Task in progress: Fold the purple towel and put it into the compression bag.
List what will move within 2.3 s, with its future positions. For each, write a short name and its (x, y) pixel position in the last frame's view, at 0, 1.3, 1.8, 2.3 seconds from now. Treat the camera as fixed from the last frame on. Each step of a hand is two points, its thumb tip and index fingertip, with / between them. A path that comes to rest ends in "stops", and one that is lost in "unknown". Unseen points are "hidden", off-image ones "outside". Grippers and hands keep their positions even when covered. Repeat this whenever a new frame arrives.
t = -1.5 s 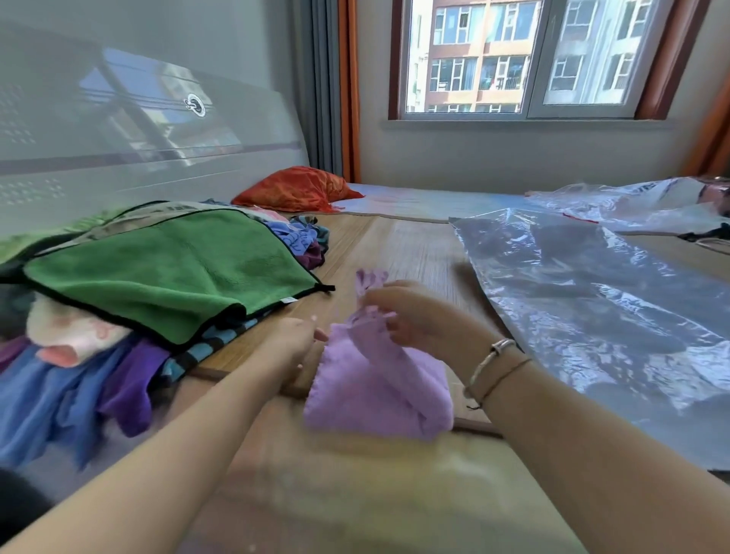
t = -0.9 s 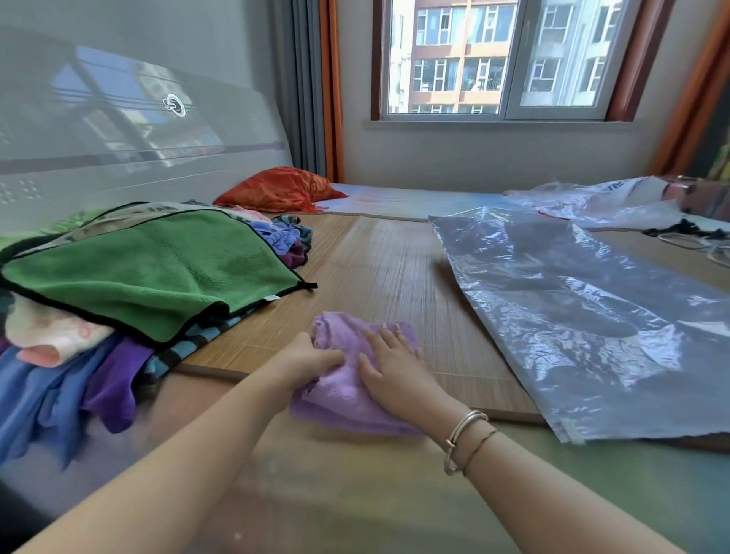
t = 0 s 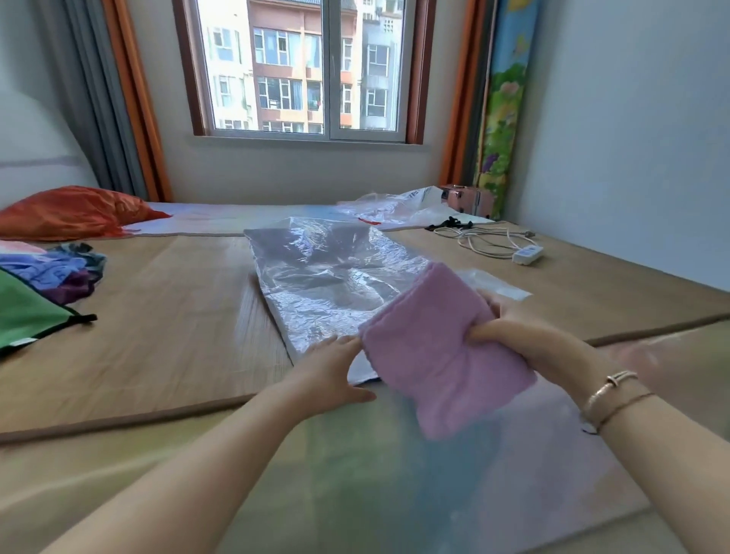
light purple towel: (443, 348) hidden hidden (223, 328)
clear plastic compression bag: (336, 280) (329, 299) (340, 313) (302, 324)
left hand: (371, 390)/(374, 337) (255, 348)/(264, 366) (242, 338)/(214, 334) (180, 317)/(167, 344)

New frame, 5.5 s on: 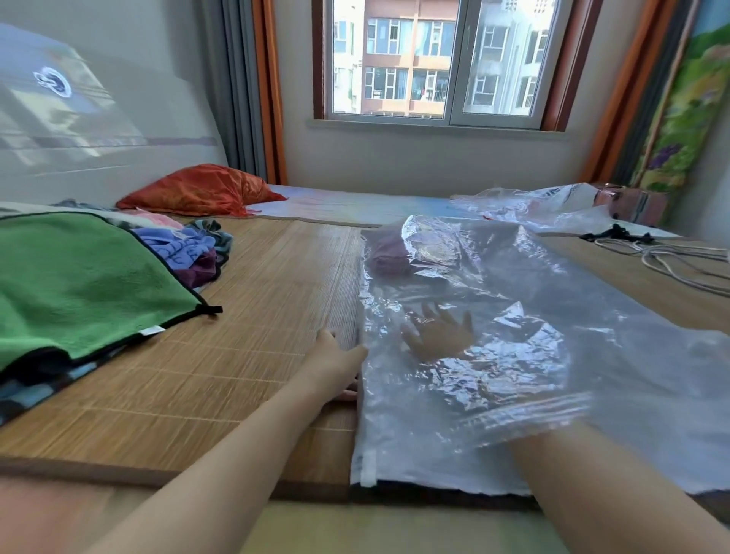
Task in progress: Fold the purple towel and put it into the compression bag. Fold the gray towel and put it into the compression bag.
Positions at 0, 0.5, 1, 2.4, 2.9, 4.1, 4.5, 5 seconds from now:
gray and green towel: (74, 291) (74, 291) (74, 291) (287, 356) (287, 378) (285, 393) (325, 378) (286, 416)
clear plastic compression bag: (508, 348) (497, 323) stops
left hand: (367, 345)/(336, 332) (337, 388)/(315, 372) (21, 440)/(26, 403) (162, 442)/(165, 412) (37, 501)/(26, 517) (226, 378)/(224, 355) (324, 405)/(320, 375) (133, 384)/(142, 411)
right hand: (401, 326)/(407, 301) (461, 498)/(455, 448) (168, 463)/(207, 444) (352, 418)/(304, 394) (378, 410)/(372, 405) (318, 374)/(343, 373) (339, 321)/(348, 330) (157, 379)/(169, 397)

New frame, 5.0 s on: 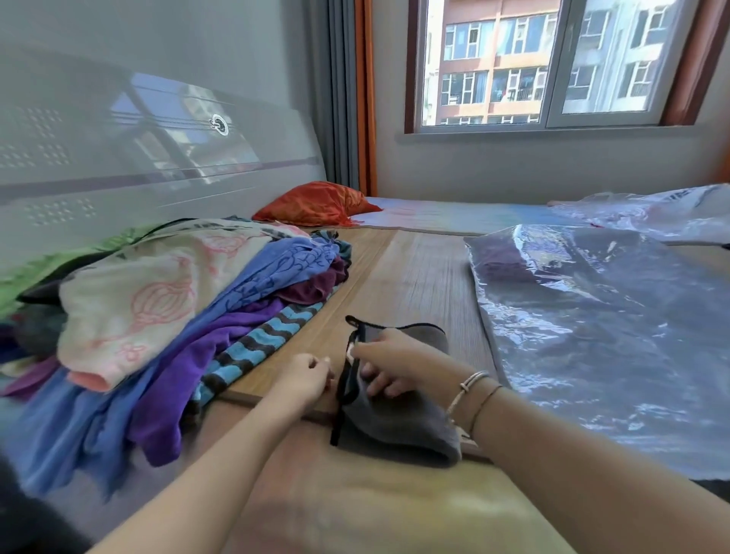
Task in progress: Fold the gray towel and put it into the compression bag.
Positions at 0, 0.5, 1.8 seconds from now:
gray and green towel: (397, 406) (395, 408) outside
clear plastic compression bag: (610, 337) (610, 337) (626, 332)
left hand: (327, 355)/(332, 376) (366, 379)/(342, 390) (672, 476)/(655, 426)
right hand: (351, 351)/(358, 366) (377, 374)/(373, 343) outside

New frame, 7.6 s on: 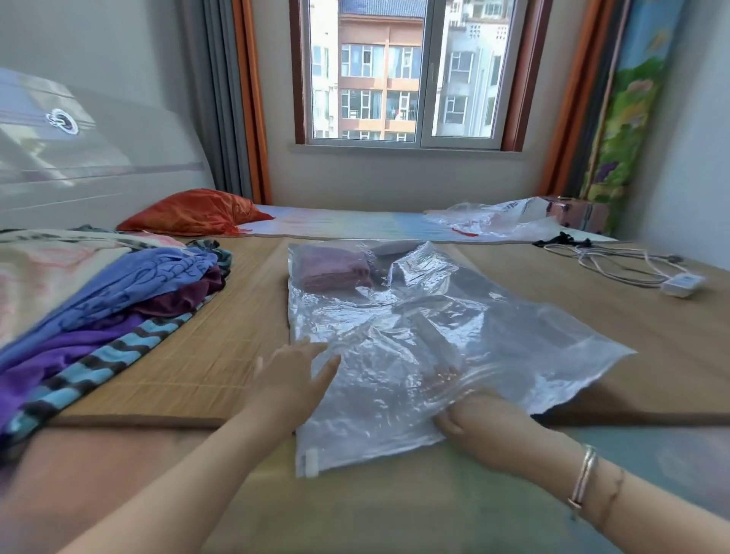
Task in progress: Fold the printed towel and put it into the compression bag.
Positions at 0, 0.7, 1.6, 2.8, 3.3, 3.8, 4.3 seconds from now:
cream and pink printed towel: (46, 274) (46, 274) (107, 309) (223, 318) (197, 333) (276, 357) (265, 364)
clear plastic compression bag: (422, 337) (433, 326) stops
left hand: (339, 351)/(329, 339) (68, 383)/(46, 350) (198, 318)/(209, 286) (275, 362)/(249, 304) (306, 352)/(268, 305) (194, 376)/(184, 391) (275, 325)/(275, 337)
right hand: (434, 390)/(444, 390) (221, 371)/(238, 366) (215, 329)/(212, 330) (272, 265)/(258, 286) (225, 312)/(270, 303) (391, 280)/(390, 275) (282, 396)/(287, 348)

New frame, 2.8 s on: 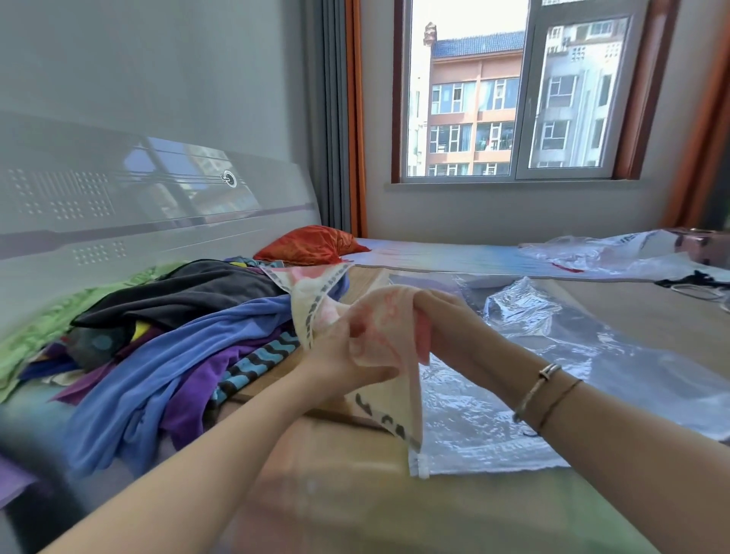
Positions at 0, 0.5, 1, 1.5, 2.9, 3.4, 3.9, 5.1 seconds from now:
cream and pink printed towel: (376, 331) (371, 339) (409, 365) (394, 372) (390, 408) (401, 409) (396, 408) (423, 413)
left hand: (402, 371)/(382, 324) (429, 365)/(396, 326) (342, 375)/(335, 384) (395, 343)/(395, 353) (371, 361)/(373, 348) (383, 346)/(386, 343) (388, 364)/(367, 358) (405, 318)/(422, 324)
right hand: (405, 295)/(392, 310) (384, 326)/(413, 323) (499, 313)/(498, 308) (402, 402)/(404, 364) (409, 376)/(402, 383) (416, 368)/(409, 366) (410, 365)/(406, 376) (404, 322)/(411, 331)

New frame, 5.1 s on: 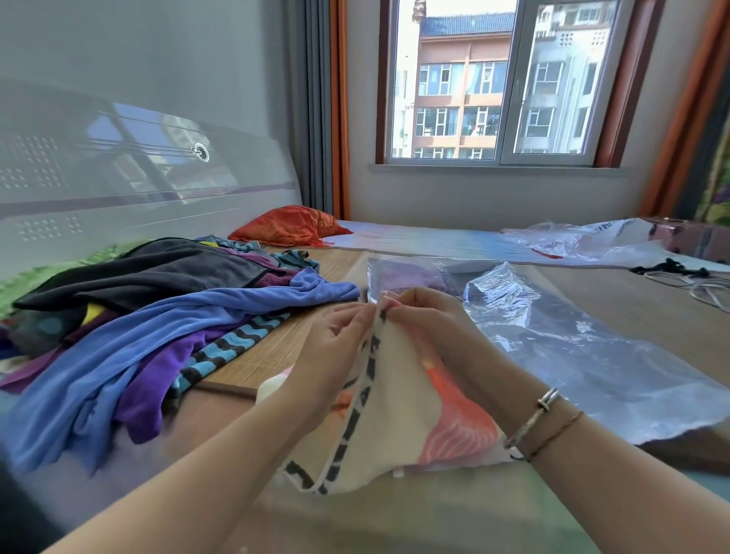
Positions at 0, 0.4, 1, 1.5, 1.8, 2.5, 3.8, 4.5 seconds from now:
cream and pink printed towel: (394, 406) (391, 411) (393, 391) (400, 401) (394, 370) (401, 459) (404, 466) (390, 367)
left hand: (379, 302)/(397, 309) (378, 317)/(394, 316) (344, 306)/(364, 301) (355, 299)/(368, 304) (329, 249)/(354, 253) (419, 315)/(424, 316) (404, 371)/(426, 347) (255, 215)/(274, 242)
right hand: (378, 306)/(386, 316) (371, 310)/(384, 311) (423, 362)/(420, 362) (425, 364)/(407, 364) (458, 319)/(461, 327) (427, 358)/(424, 359) (452, 374)/(451, 364) (600, 178)/(581, 174)

